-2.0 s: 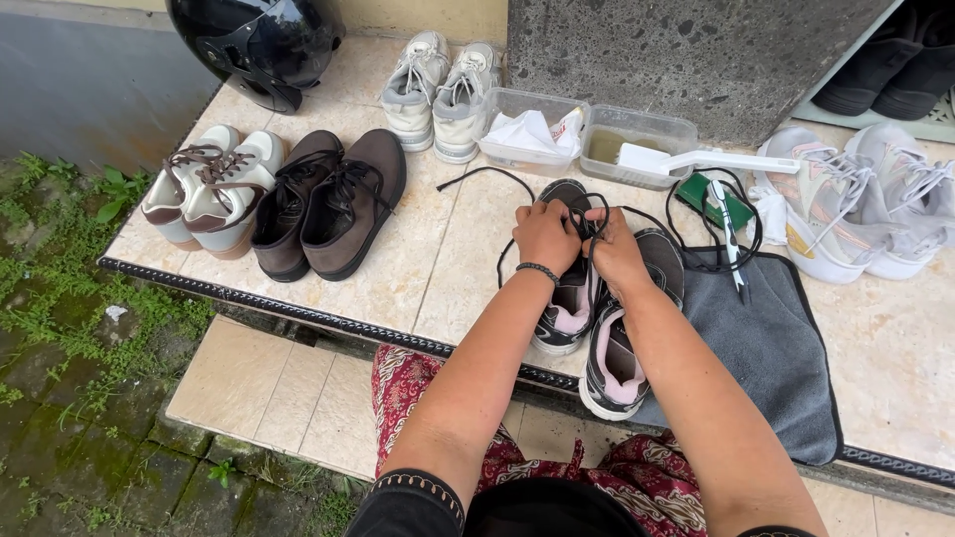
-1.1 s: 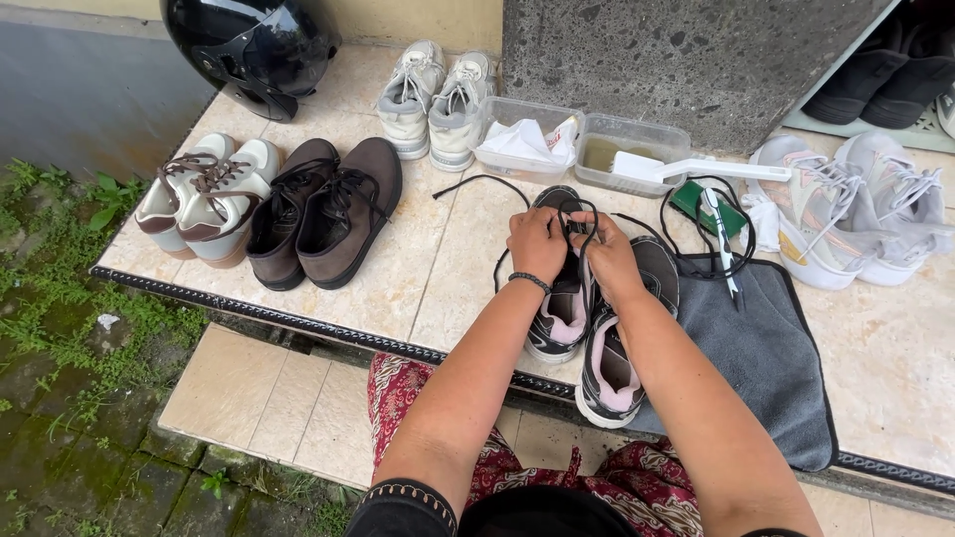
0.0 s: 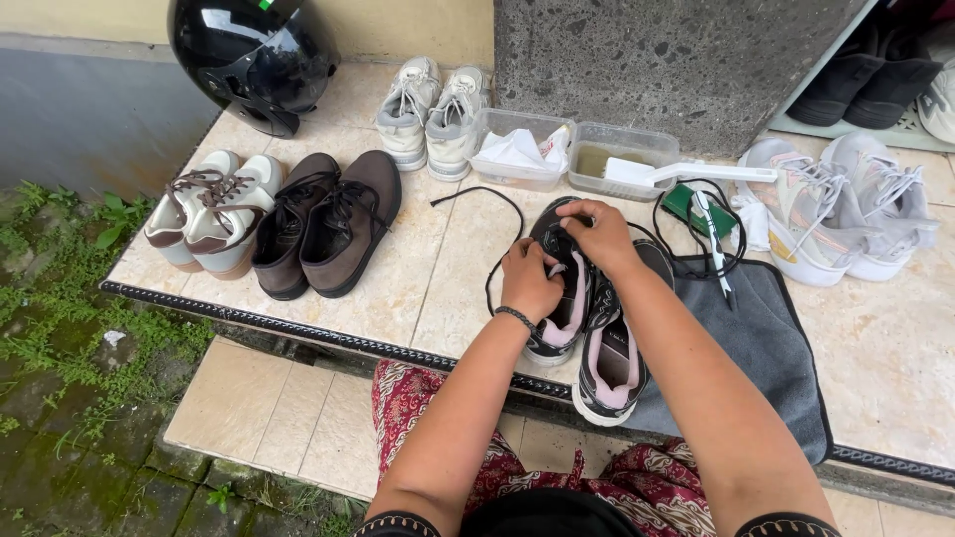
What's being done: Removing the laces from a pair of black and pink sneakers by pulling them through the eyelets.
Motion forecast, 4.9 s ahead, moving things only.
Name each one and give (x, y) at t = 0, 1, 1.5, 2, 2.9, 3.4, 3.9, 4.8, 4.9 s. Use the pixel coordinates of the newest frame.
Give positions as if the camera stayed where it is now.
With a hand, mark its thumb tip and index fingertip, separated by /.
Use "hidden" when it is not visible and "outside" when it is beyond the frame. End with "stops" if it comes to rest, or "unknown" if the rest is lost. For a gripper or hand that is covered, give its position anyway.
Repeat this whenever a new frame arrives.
left hand: (556, 277)/(549, 267) (576, 253)/(552, 216) (545, 241)/(550, 226) (557, 247)/(554, 225) (561, 248)/(549, 236) stops
right hand: (561, 220)/(558, 208) (570, 225)/(570, 222) (561, 237)/(559, 226) (579, 221)/(576, 221) (578, 215)/(574, 220) (565, 239)/(563, 223) (629, 216)/(625, 213) (578, 230)/(575, 232) (608, 218)/(599, 213)

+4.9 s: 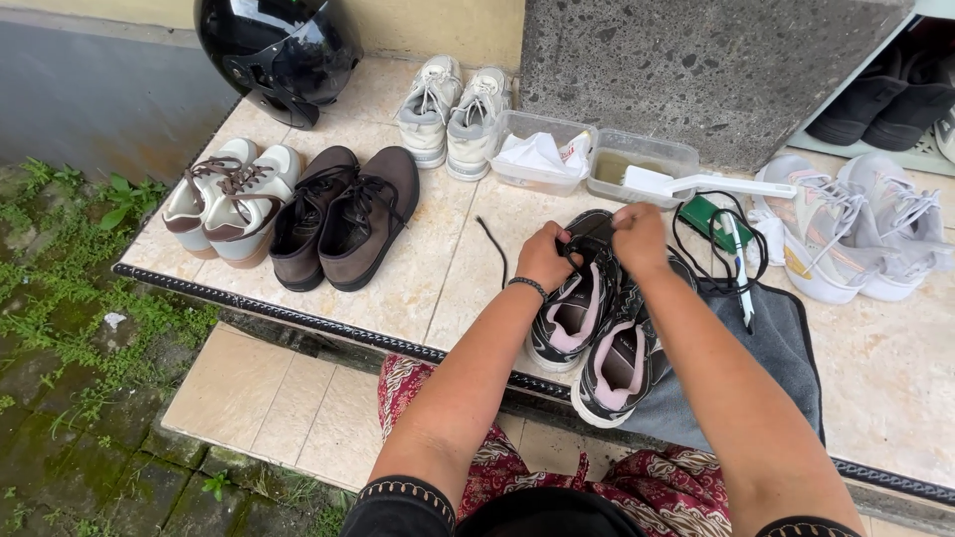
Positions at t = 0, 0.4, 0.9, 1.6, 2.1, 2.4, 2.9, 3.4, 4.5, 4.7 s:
black shoelace: (591, 243) (596, 209) (582, 231) (601, 214) (587, 228) (595, 233) (599, 227) (615, 229) (591, 188) (574, 162)
left hand: (577, 258)/(566, 246) (580, 256)/(564, 245) (581, 257)/(566, 245) (577, 248)/(567, 250) (573, 250)/(567, 256) (577, 245)/(566, 256) (574, 244)/(566, 252) (573, 243)/(578, 232) (588, 142)/(597, 129) (535, 125)/(539, 110)
right hand: (624, 226)/(615, 221) (628, 211)/(639, 203) (577, 234)/(582, 233) (624, 208)/(675, 165) (587, 242)/(578, 237) (607, 218)/(609, 223) (587, 247)/(607, 230) (630, 269)/(622, 245) (603, 231)/(609, 229) (634, 210)/(643, 217)

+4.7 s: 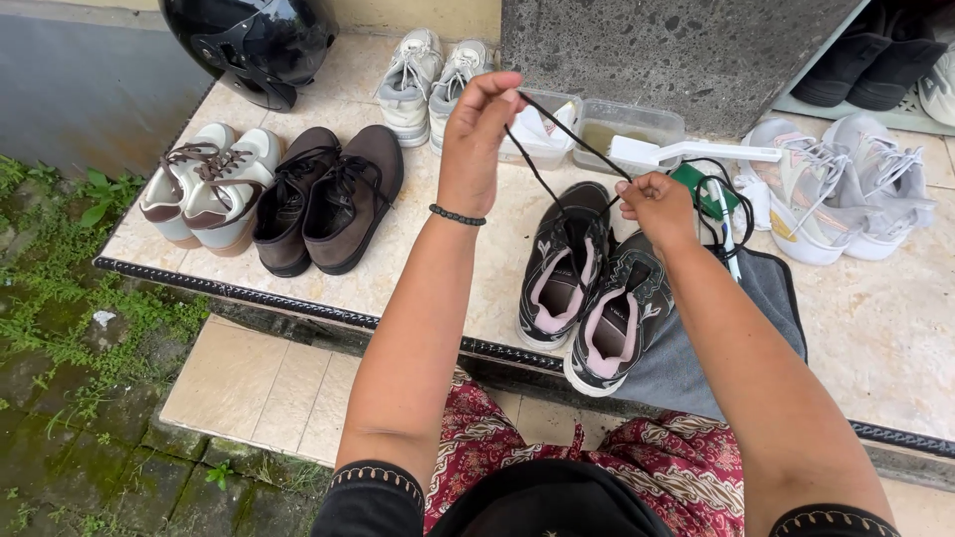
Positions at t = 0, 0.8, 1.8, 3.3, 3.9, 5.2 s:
black and pink sneaker: (564, 265) (565, 265) (558, 260) (558, 260) (558, 260) (556, 241)
black shoelace: (555, 134) (559, 211) (567, 193) (553, 202) (555, 189) (494, 204)
left hand: (512, 96)/(516, 80) (551, 262)/(558, 226) (578, 202)/(550, 155) (537, 180)/(558, 184) (578, 231)/(547, 174) (586, 234)/(559, 227)
right hand: (618, 183)/(627, 190) (609, 239)/(607, 240) (578, 209)/(578, 167) (583, 234)/(580, 227) (572, 193)/(579, 183) (602, 216)/(588, 223)

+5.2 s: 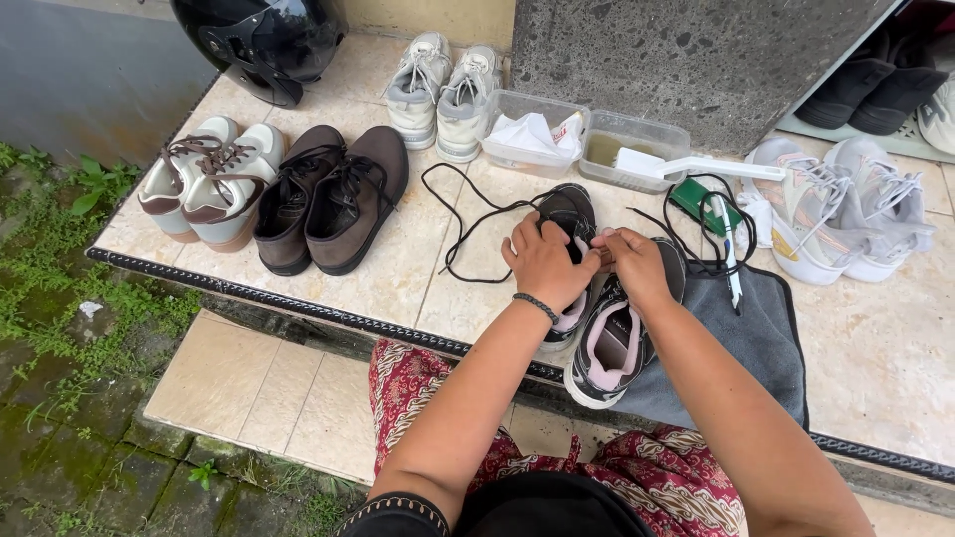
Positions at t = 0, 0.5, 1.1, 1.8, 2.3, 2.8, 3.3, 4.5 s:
black shoelace: (500, 218) (504, 212) (514, 219) (548, 197) (584, 200) (566, 216) (595, 207) (579, 219)
left hand: (591, 252)/(564, 245) (590, 266)/(581, 250) (590, 272)/(591, 262) stops
right hand: (607, 234)/(593, 241) (579, 219)/(579, 209) (592, 205)/(592, 204) (589, 215)/(593, 205) (698, 154)/(703, 160) (585, 218)/(590, 207) (665, 179)/(665, 183) (621, 207)/(612, 206)

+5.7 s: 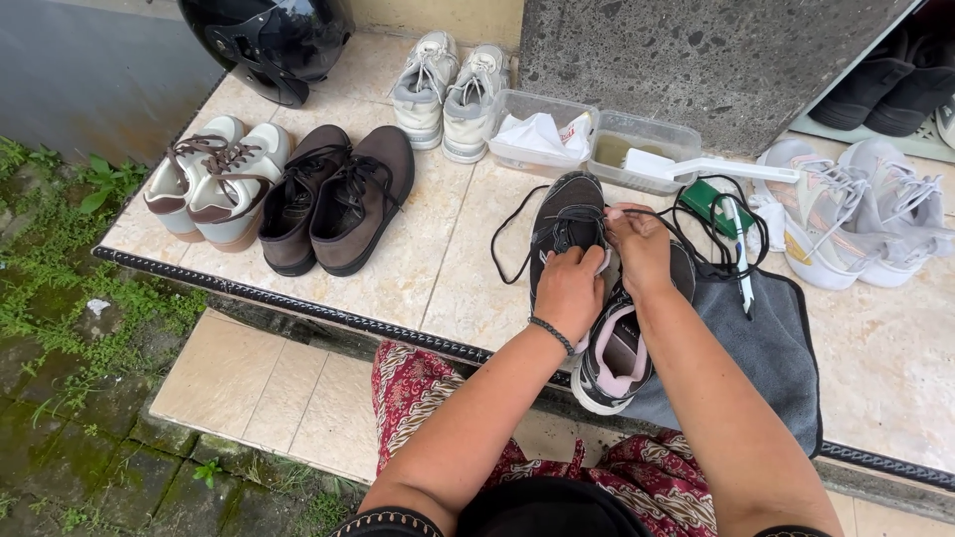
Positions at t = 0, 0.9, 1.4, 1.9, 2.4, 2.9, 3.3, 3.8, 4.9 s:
black and pink sneaker: (569, 257) (568, 255) (569, 256) (567, 258) (575, 271) (546, 251) (524, 251) (528, 242) (528, 242)
black and pink sneaker: (625, 331) (625, 331) (625, 331) (625, 331) (637, 328) (641, 327) (637, 318) (607, 301) (607, 301)
black shoelace: (589, 218) (592, 217) (592, 218) (593, 219) (618, 222) (618, 222) (618, 222) (618, 222) (556, 197)
left hand: (599, 275)/(599, 266) (598, 275)/(598, 263) (598, 274)/(598, 263) (609, 270)/(597, 262) (577, 283)/(558, 240) (516, 236)/(517, 228) (492, 231)/(493, 223) (578, 279)/(568, 257) (558, 190)/(567, 179)
right hand: (612, 210)/(613, 207) (620, 208)/(610, 213) (611, 211)/(607, 215) (611, 221)/(608, 217) (654, 288)/(660, 272) (629, 343)/(668, 298) (661, 339)/(662, 280) (679, 282)/(690, 256) (636, 292)/(656, 267)

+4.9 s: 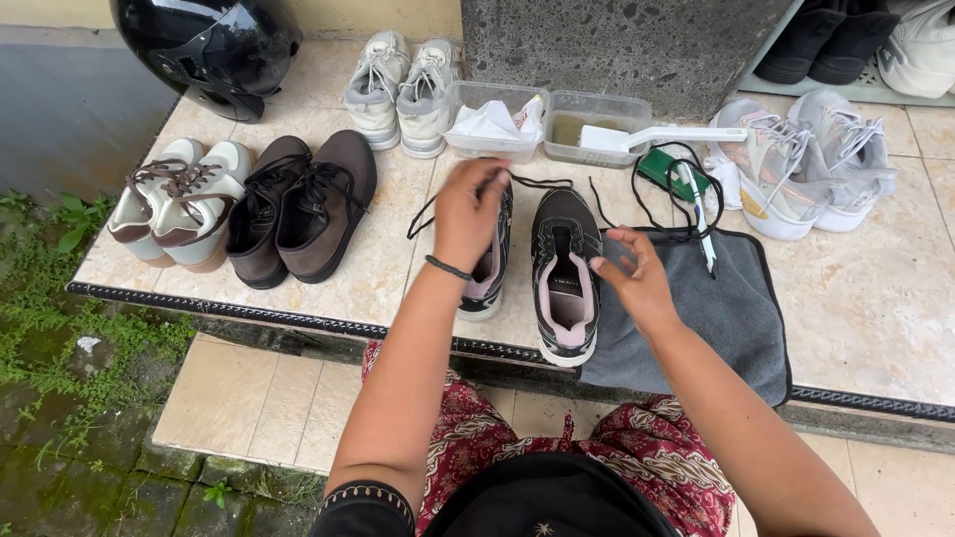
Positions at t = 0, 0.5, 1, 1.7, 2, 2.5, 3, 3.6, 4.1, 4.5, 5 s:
black and pink sneaker: (567, 276) (569, 270) (574, 260) (579, 259) (577, 258) stops
black shoelace: (492, 179) (452, 191) stops
white scrub brush: (657, 136) (657, 136) (657, 136) (657, 136) (657, 136) (657, 136) (657, 136) (620, 118) (616, 106) (611, 121) (607, 125)
left hand: (502, 172)/(509, 160) (531, 231)/(518, 198) (542, 248)/(545, 219) (567, 294)/(576, 242) (567, 235)/(563, 224) (504, 234)/(495, 203) (604, 241)/(581, 231) stops
right hand: (592, 263)/(609, 236) (595, 279)/(594, 243) (601, 276)/(605, 240) (599, 282)/(610, 258) (599, 281)/(608, 257) (596, 271)/(605, 241) (666, 163)/(674, 130) (653, 129)/(651, 112) (646, 129)/(647, 110) (645, 136)/(638, 119) (645, 141)/(636, 125)

